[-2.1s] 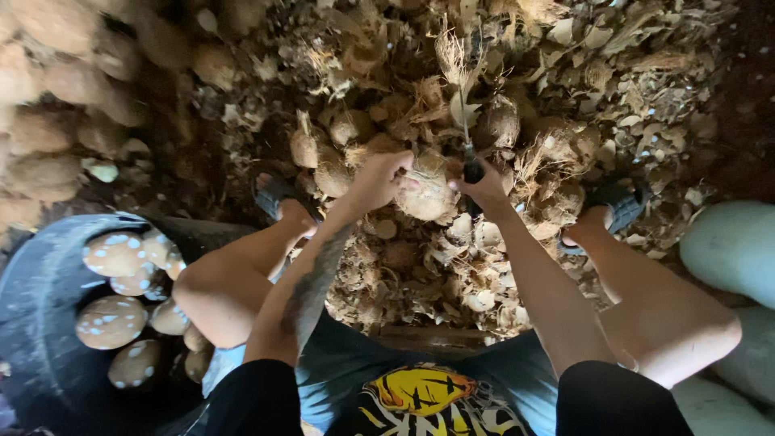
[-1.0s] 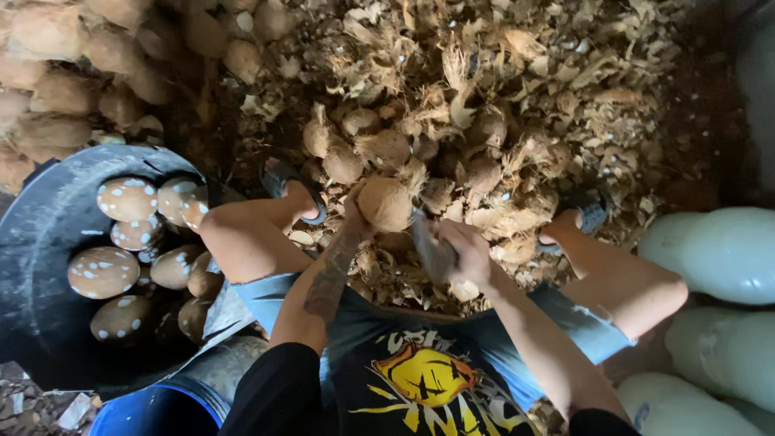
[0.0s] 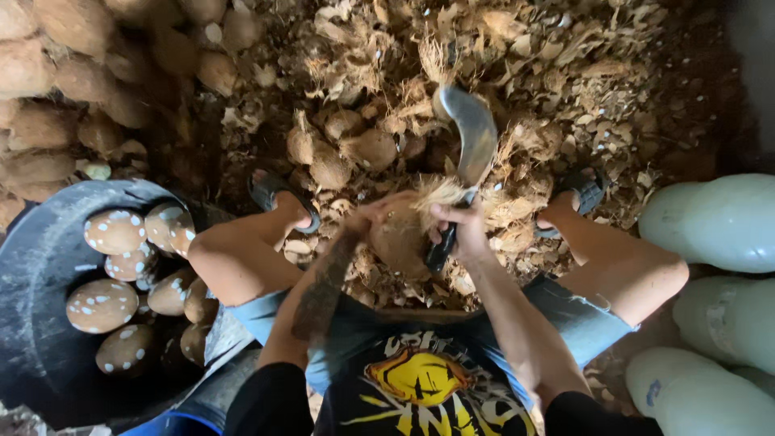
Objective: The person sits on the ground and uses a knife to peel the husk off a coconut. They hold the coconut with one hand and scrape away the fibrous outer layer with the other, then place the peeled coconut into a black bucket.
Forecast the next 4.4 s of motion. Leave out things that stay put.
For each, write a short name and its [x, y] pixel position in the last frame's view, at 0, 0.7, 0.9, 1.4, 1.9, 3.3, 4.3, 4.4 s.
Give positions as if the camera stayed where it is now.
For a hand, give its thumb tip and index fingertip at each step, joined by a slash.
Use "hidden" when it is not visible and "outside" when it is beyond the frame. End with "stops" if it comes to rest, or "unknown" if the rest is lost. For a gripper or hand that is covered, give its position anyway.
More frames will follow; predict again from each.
brown coconut: [402, 236] [399, 222] [399, 209] [397, 208] [381, 200] stops
curved knife with black handle: [470, 167] [627, 20] [498, 60] [448, 28] [479, 75] [421, 247] [424, 246] [417, 224]
pale tuft of husk fibre: [441, 200] [563, 23] [481, 51] [440, 51] [446, 79] stops
left hand: [391, 217]/[431, 195] [382, 206]/[415, 197] [375, 190]/[407, 189] [375, 192]/[400, 184] [369, 163]/[388, 162] [362, 182]/[384, 178] stops
right hand: [428, 212]/[439, 201] [544, 32]/[562, 24] [470, 60]/[480, 44] [437, 61]/[458, 44] [473, 105]/[465, 89] [416, 294]/[416, 290] [415, 281]/[418, 292] [422, 277]/[428, 292]

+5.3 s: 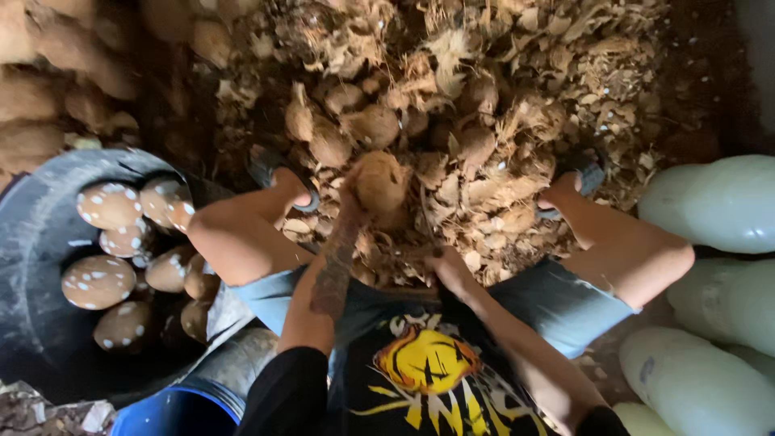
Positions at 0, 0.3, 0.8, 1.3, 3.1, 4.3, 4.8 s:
brown coconut: [380, 184] [380, 181] [378, 183] [379, 183] [386, 168] [381, 184] [378, 182]
curved knife with black handle: [426, 224] [461, 290] [455, 286] [453, 283] [413, 206] [446, 262] [475, 290]
right hand: [418, 265]/[420, 276] [423, 275]/[425, 272] [419, 272]/[420, 264] [425, 273]/[419, 261] [405, 266]/[409, 264] [423, 258]/[425, 259] [430, 260]/[434, 251]

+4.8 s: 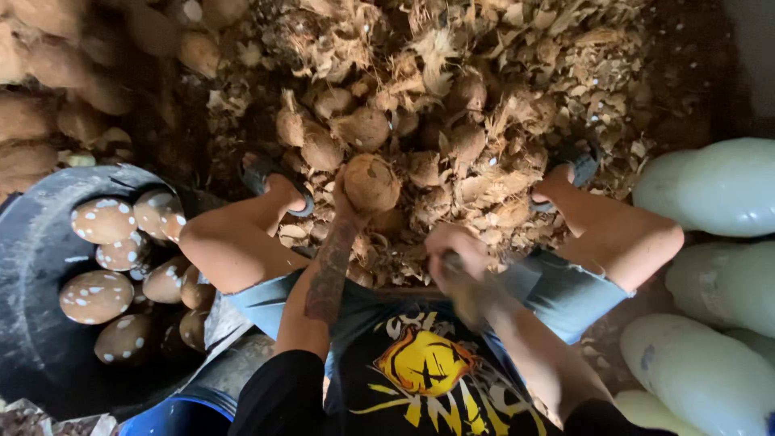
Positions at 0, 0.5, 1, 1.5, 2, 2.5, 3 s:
curved knife with black handle: [470, 288] [496, 311] [505, 263] [462, 241] [442, 189] [447, 188] [424, 215]
left hand: [339, 167]/[373, 164] [343, 162]/[377, 160] [347, 172]/[376, 171] [342, 167]/[371, 166] [335, 166]/[364, 160] [333, 168]/[350, 163] [328, 165]/[348, 155]
right hand: [424, 260]/[427, 251] [451, 252]/[441, 252] [437, 262]/[456, 239] [437, 250]/[443, 250] [434, 255]/[435, 254] [435, 250]/[436, 250] [427, 263]/[434, 268]

